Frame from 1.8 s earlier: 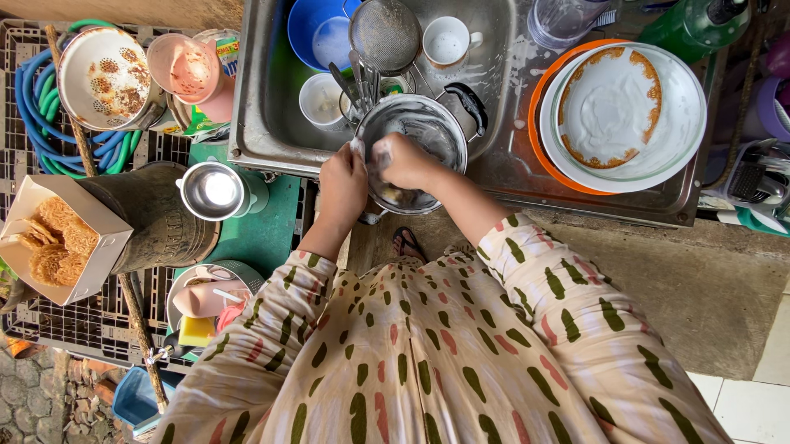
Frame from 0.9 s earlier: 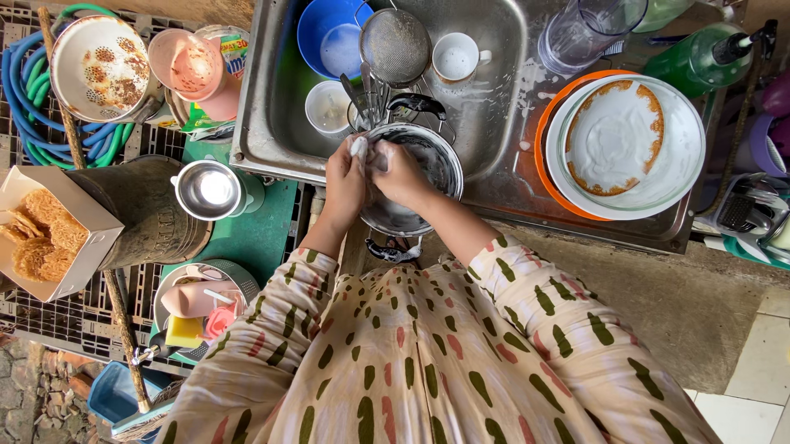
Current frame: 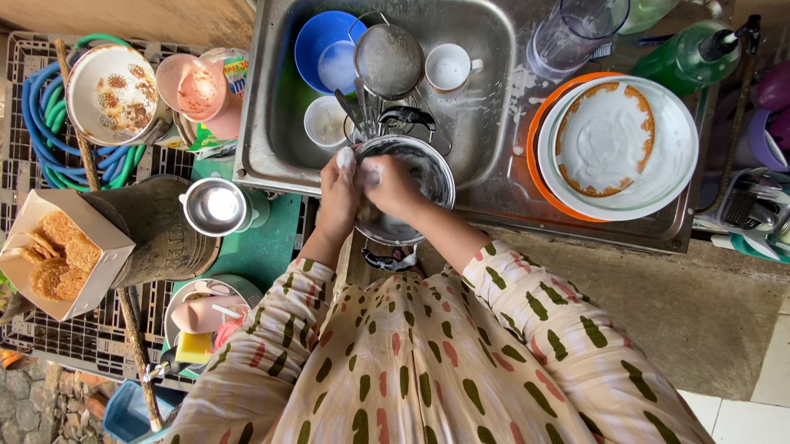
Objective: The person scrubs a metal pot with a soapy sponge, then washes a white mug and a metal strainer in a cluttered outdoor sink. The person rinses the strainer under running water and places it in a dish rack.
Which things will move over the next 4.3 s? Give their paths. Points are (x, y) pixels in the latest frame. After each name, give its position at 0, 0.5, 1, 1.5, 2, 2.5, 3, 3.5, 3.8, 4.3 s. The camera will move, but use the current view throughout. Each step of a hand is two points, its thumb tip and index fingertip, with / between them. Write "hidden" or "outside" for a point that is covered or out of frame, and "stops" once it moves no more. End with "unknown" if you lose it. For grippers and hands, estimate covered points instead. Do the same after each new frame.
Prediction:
steel pot with black handles: (400, 189) (400, 193) (402, 182) (413, 191) (412, 186) (411, 183) (416, 184) (422, 184) (427, 184) (429, 179)
soapy sponge: (368, 187) (367, 204) (363, 185) (376, 180) (377, 172) (374, 180) (413, 173) (453, 200) stops
left hand: (350, 152)/(367, 148) (351, 158)/(364, 151) (354, 200)/(348, 179) (367, 176)/(370, 166) (365, 172)/(367, 163) (360, 166)/(360, 160) (364, 165)/(368, 158) (366, 164)/(374, 153) (371, 163)/(379, 154) (374, 164)/(378, 155)
right hand: (364, 185)/(361, 179) (372, 208)/(368, 201) (364, 191)/(362, 188) (378, 191)/(375, 183) (376, 183)/(375, 176) (377, 196)/(374, 178) (406, 205)/(393, 176) (388, 209)/(381, 190) (395, 197)/(387, 167) (400, 192)/(379, 165)

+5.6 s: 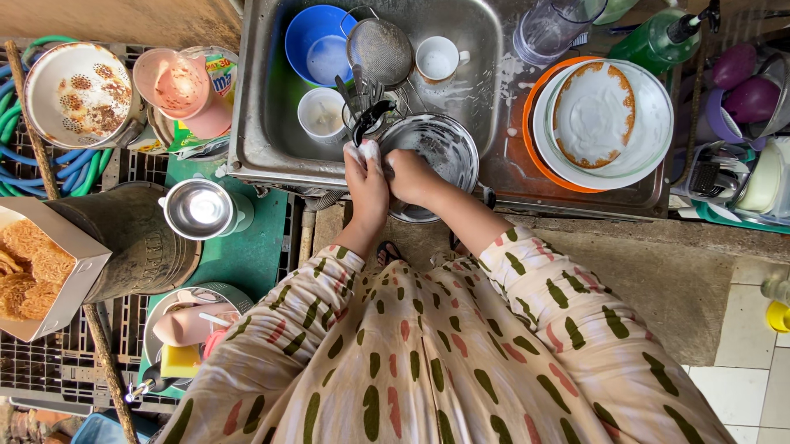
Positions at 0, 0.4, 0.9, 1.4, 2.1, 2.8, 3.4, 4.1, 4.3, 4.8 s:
steel pot with black handles: (425, 166) (425, 169) (421, 171) (427, 163) (623, 136) (616, 146) (606, 115) stops
soapy sponge: hidden (388, 160) (387, 164) (405, 143) outside (772, 117) (654, 55) (461, 65) (451, 77) (428, 68)
left hand: (372, 153)/(368, 145) (372, 155)/(369, 146) (370, 155)/(365, 147) (373, 150)/(364, 130) (537, 94)/(530, 79) (551, 117)/(528, 102) (303, 106)/(288, 100) (332, 114)/(325, 68) (333, 153)/(319, 101) (336, 157)/(314, 101)
right hand: (388, 173)/(387, 172) (390, 162)/(385, 155) (388, 164)/(381, 157) (403, 140)/(396, 134) outside (789, 109)/(777, 81) (710, 41)/(659, 31) (504, 73)/(481, 66) (489, 87)/(469, 82) (466, 82)/(448, 78)

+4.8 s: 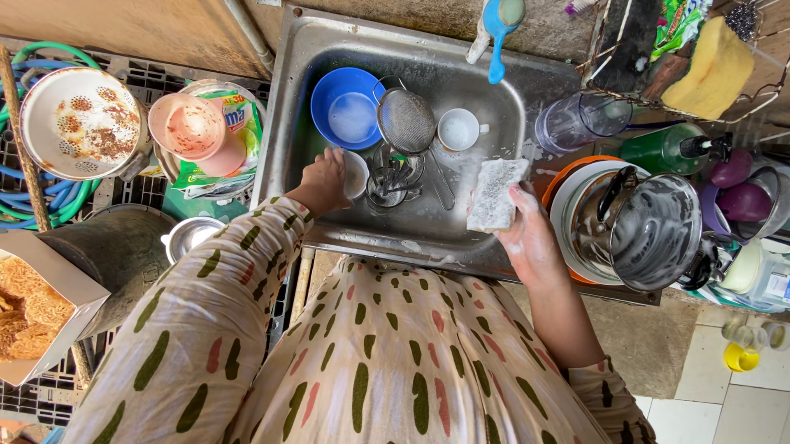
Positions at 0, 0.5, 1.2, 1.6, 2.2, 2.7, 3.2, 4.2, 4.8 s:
soapy sponge: (496, 195) (494, 198) (497, 202) (497, 202) (495, 197) (488, 153) (514, 160) (568, 173) (441, 173)
white blender cup with blades: (349, 175) (347, 176) (352, 182) (351, 186) (328, 154) (395, 130) (410, 117) (442, 140) (434, 180)
left hand: (352, 209)/(334, 149) (350, 211)/(331, 145) (340, 211)/(343, 150) (332, 217)/(349, 157) (320, 194)/(325, 100) (381, 160)/(383, 112) (396, 158)/(396, 88) (430, 187)/(428, 99) (431, 215)/(434, 143)
right hand: (517, 189)/(494, 175) (513, 191)/(490, 178) (517, 195)/(496, 180) (517, 196)/(498, 183) (514, 192)/(495, 178) (495, 151)/(488, 126) (537, 150)/(513, 135) (600, 179)/(567, 151) (462, 214)/(454, 193)

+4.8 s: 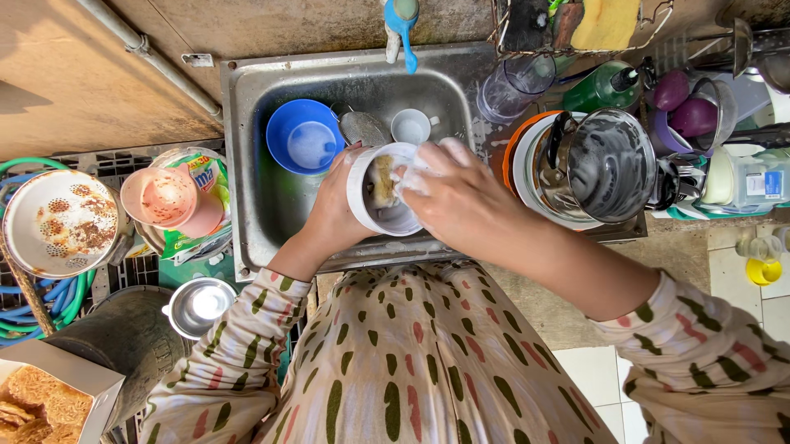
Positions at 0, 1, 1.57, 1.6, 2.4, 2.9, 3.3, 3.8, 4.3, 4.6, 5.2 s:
soapy sponge: (393, 180) (403, 198) (381, 189) (378, 190) (385, 216) (381, 214) (378, 212) (370, 208) (376, 182) (396, 188) (372, 212)
white blender cup with blades: (389, 189) (391, 203) (382, 198) (382, 198) (384, 202) (377, 200) (369, 194) (371, 201) (365, 197) (363, 196) (370, 210)
left hand: (400, 221)/(380, 155) (400, 231)/(379, 166) (401, 214)/(370, 164) (401, 216)/(371, 165) (402, 237)/(377, 168) (398, 235)/(371, 165) (391, 228)/(361, 161) (395, 230)/(364, 166) (383, 228)/(353, 164) (384, 229)/(351, 162) (392, 242)/(363, 181)
right hand: (423, 212)/(410, 195) (428, 219)/(419, 208) (388, 207)/(388, 201) (387, 206)/(390, 198) (409, 226)/(419, 227) (405, 224)/(407, 226) (402, 228)/(406, 231) (394, 220)/(394, 219) (398, 209)/(412, 210) (417, 244)/(419, 207) (377, 235)/(370, 224)

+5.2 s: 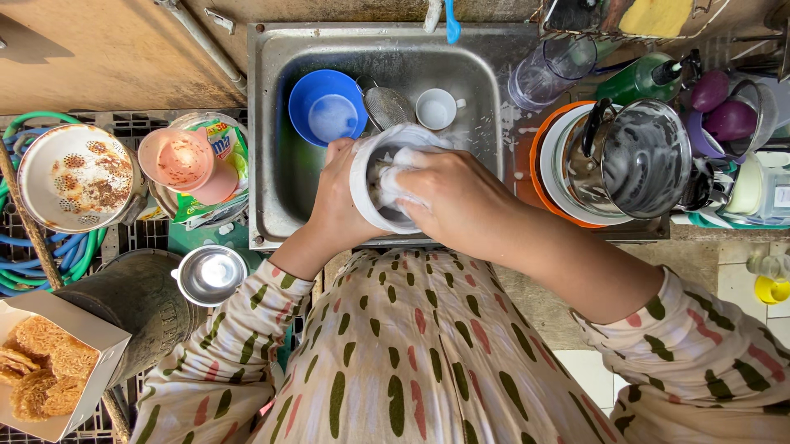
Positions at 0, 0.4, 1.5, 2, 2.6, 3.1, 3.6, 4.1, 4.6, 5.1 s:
soapy sponge: (400, 180) (407, 176) (481, 173) outside outside outside (542, 157) (539, 164) (518, 172) (509, 174)
white blender cup with blades: (395, 180) (399, 191) (448, 181) (650, 179) (672, 191) stops
glass holding cutlery: hidden hidden hidden (377, 182) (377, 182) (377, 182) (377, 182) (362, 186) (348, 177) (348, 177)
left hand: (414, 216)/(391, 148) (415, 224)/(393, 156) (445, 230)/(442, 143) (605, 237)/(690, 114) (646, 186)/(694, 152) (447, 147)/(418, 113) (409, 206)/(435, 174) (360, 205)/(380, 181) (414, 187)/(406, 178) (413, 147)/(411, 152)
right hand: (402, 205)/(397, 192) (414, 188)/(404, 176) (493, 211)/(495, 179) outside outside outside (572, 172)/(587, 138) (568, 178)/(581, 146) (545, 186)/(553, 153) (539, 189)/(541, 154)

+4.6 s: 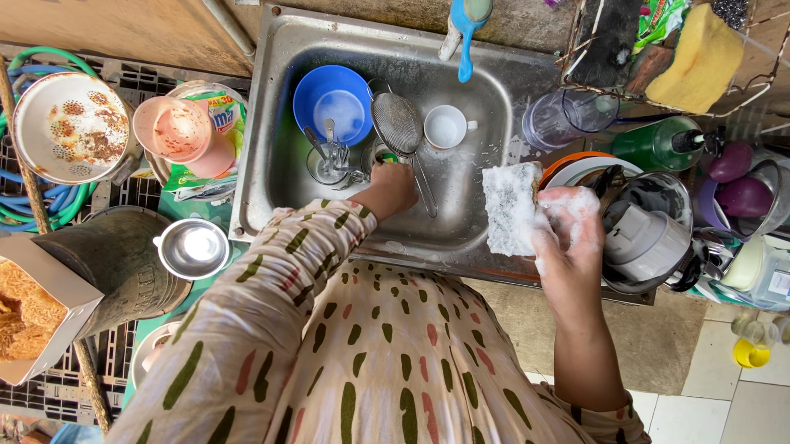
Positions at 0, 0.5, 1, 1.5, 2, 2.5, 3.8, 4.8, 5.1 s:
soapy sponge: (512, 208) (503, 207) (500, 213) (378, 331) outside outside outside outside outside
metal mesh strainer: (396, 122) (391, 112) (392, 139) (186, 439) outside outside outside outside outside
left hand: (410, 192)/(403, 181) (417, 152)/(414, 156) (391, 194)/(397, 190) (315, 396)/(305, 398) outside outside outside outside outside
right hand: (535, 227)/(549, 198) (528, 228)/(538, 195) (527, 227)/(534, 192) (404, 331)/(395, 298) outside outside outside outside outside

